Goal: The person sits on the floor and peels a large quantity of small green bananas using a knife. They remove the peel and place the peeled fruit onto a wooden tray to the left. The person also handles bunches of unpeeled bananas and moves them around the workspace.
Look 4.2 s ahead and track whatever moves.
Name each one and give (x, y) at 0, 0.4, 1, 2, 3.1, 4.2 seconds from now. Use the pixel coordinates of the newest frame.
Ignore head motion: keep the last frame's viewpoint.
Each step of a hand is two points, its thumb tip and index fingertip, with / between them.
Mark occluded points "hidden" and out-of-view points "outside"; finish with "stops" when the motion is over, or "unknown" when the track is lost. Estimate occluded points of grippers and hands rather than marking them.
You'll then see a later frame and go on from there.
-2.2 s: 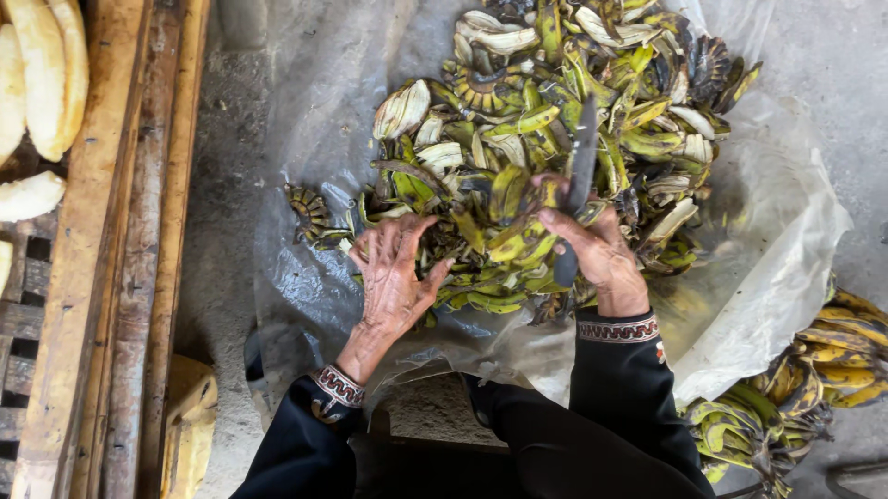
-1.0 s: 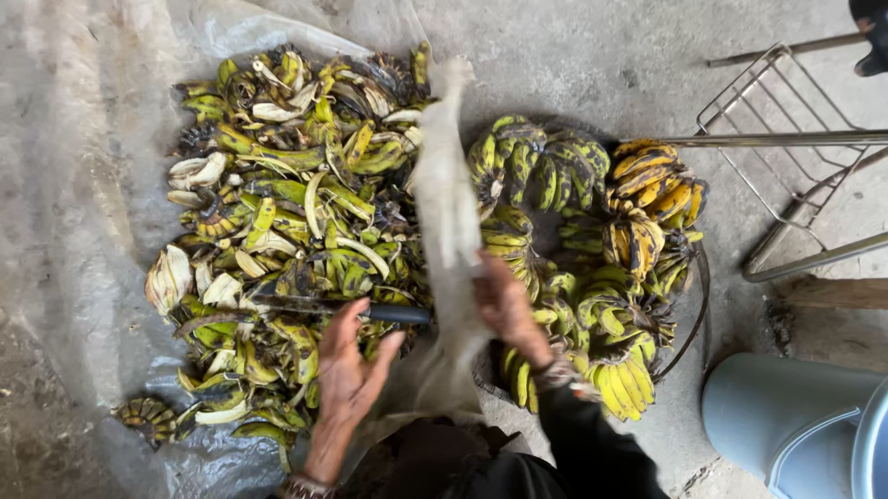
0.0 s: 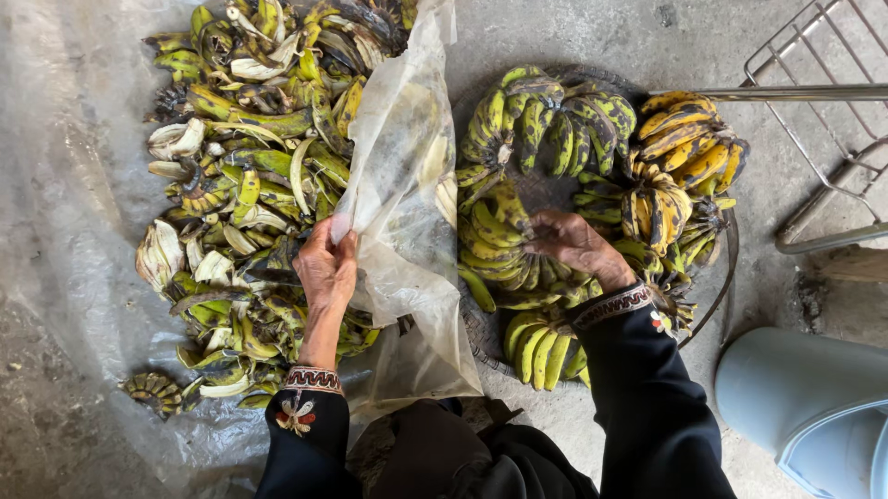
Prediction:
translucent plastic sheet: (400, 208) (412, 223) (406, 219) stops
large yellow-green banana bunch: (502, 247) (562, 240) (146, 398) (188, 381) (237, 384) (499, 260)
small green banana bunch: (499, 122) (499, 122) (499, 122) (499, 122) (459, 227) (446, 225)
left hand: (351, 235)/(342, 220) (367, 250)/(338, 221) (160, 414)/(211, 355) (119, 409)/(181, 357) (154, 426)/(220, 360) (471, 262)/(496, 264)
right hand: (529, 248)/(525, 234) (597, 245)/(599, 206) (252, 461)/(223, 449) (491, 252)/(475, 242) (460, 290)/(455, 266) (525, 304)/(529, 278)

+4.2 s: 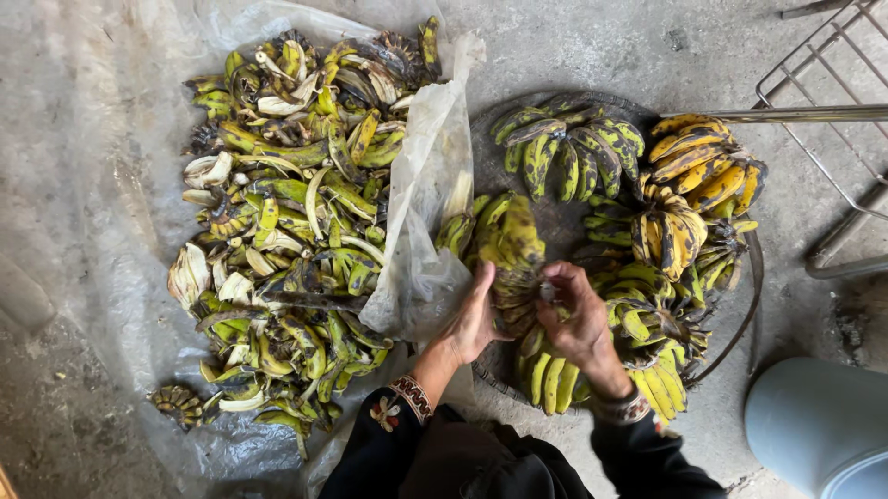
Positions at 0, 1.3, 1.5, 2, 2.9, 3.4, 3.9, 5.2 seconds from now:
knife with dark handle: (327, 302) (327, 302) (327, 302) (327, 302) (327, 302) (318, 295) (346, 251) (284, 323)
translucent plastic sheet: (423, 222) (423, 222) (423, 222) (423, 222) (435, 192) (269, 244) stops
dark-spotted green banana bunch: (576, 150) (539, 176) (550, 173) (254, 271) (209, 384) (191, 389) (83, 455) (83, 455)
small single banana: hidden hidden hidden hidden hidden hidden (159, 359) (137, 431)
left hand: (484, 263)/(510, 266) (442, 318)/(437, 273) (408, 325)/(410, 285) (328, 392)/(289, 310) (247, 373)/(255, 351) (254, 341)/(186, 343) (178, 358)/(159, 358) (152, 424)/(179, 400)
right hand: (538, 305)/(541, 278) (546, 180)/(549, 163) (560, 181)/(566, 172) (371, 271)/(367, 250) (485, 149)/(493, 151) (399, 306)/(362, 294) (391, 286)/(375, 277) (308, 323)/(304, 318)

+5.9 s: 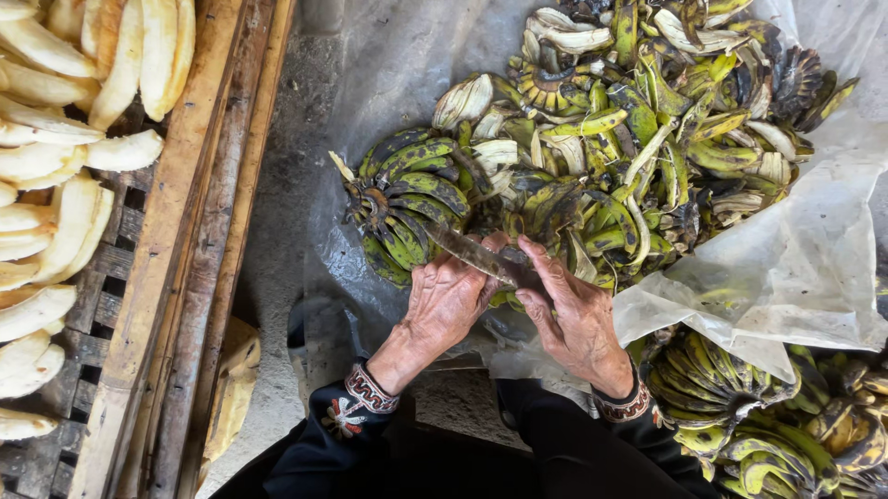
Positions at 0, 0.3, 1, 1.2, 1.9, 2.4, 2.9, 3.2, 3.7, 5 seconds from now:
knife with dark handle: (494, 263) (497, 256) (586, 255) (654, 252) (559, 262) (627, 237) (560, 259) (544, 272) (598, 249) (501, 289)
small single banana: (479, 256) (480, 266) (467, 228) (410, 198) (519, 268) (524, 271) (505, 260) (509, 269) (514, 282) (487, 264)
left hand: (497, 276)/(501, 233) (506, 275)/(502, 244) (481, 234)/(474, 224) (407, 196)/(412, 186) (525, 284)/(530, 249) (525, 286)/(518, 249) (494, 251)/(496, 215) (505, 258)/(509, 227) (522, 286)/(527, 232) (420, 216)/(481, 196)
right hand: (518, 293)/(527, 237) (522, 284)/(531, 243) (600, 280)/(591, 274) (634, 280)/(634, 263) (545, 264)/(548, 251) (589, 251)/(583, 251) (555, 277)/(549, 263) (532, 287)/(532, 284) (572, 268)/(566, 265) (526, 313)/(522, 290)

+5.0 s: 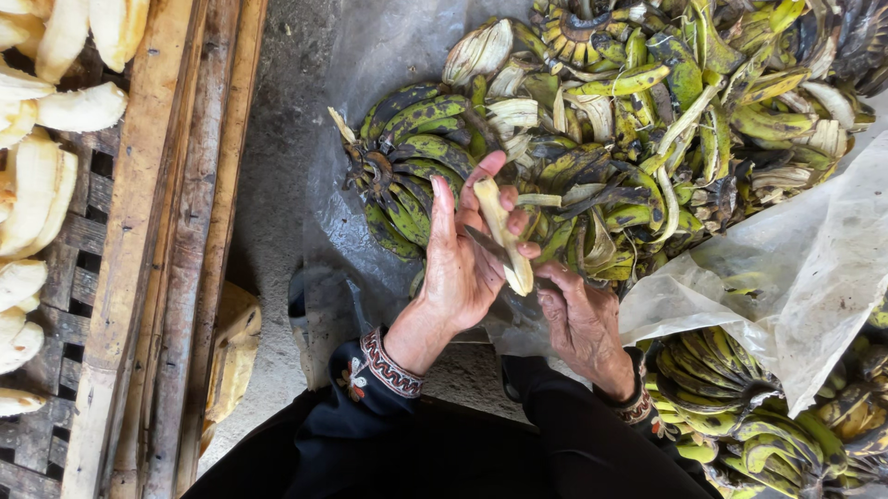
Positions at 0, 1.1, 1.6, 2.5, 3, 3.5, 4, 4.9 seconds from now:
knife with dark handle: (513, 261) hidden (564, 174) (579, 216) (557, 230) (517, 213) (521, 190) (584, 215)
small single banana: (502, 236) (503, 250) (411, 218) hidden hidden hidden hidden hidden
small single banana: hidden hidden hidden hidden (324, 96) (488, 203) (506, 218) (500, 199)
left hand: (430, 179)/(500, 159) (480, 201)/(500, 201) (376, 157)/(397, 147) (410, 110)/(391, 68) (326, 63)/(334, 72) (506, 215)/(496, 170) (524, 221)/(511, 192) (491, 194)/(486, 169)
right hand: (540, 289)/(538, 265) (532, 262)/(529, 236) (571, 209)/(579, 196) (585, 247)/(594, 219) (564, 257)/(567, 229) (544, 248)/(553, 195) (546, 238)/(561, 197) (555, 243)/(564, 211)

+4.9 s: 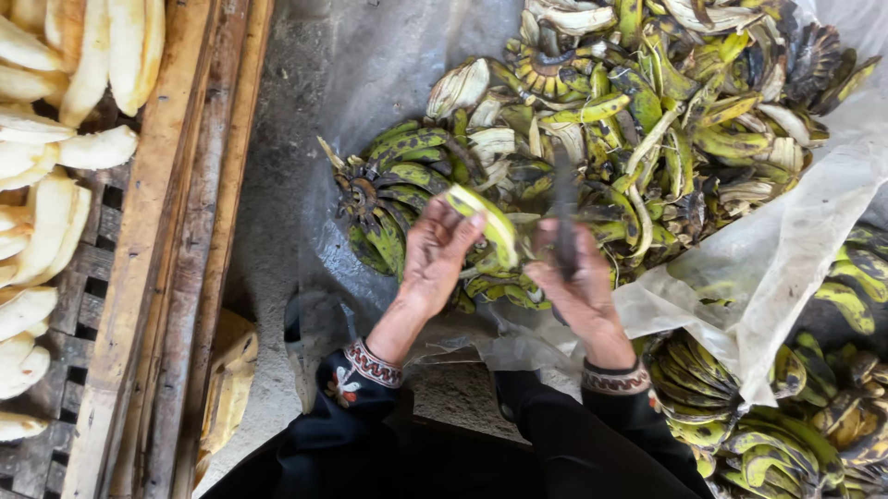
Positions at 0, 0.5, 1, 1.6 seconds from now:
knife with dark handle: (565, 233) (566, 234) (600, 231) (579, 249)
small single banana: (486, 222) (512, 248) (504, 253) (478, 242)
left hand: (476, 217)/(472, 195) (504, 249)/(509, 212) (520, 260)/(513, 209) (474, 220)/(475, 188)
right hand: (539, 260)/(546, 230) (539, 252)/(532, 255) (550, 251)/(545, 243) (561, 260)/(579, 223)

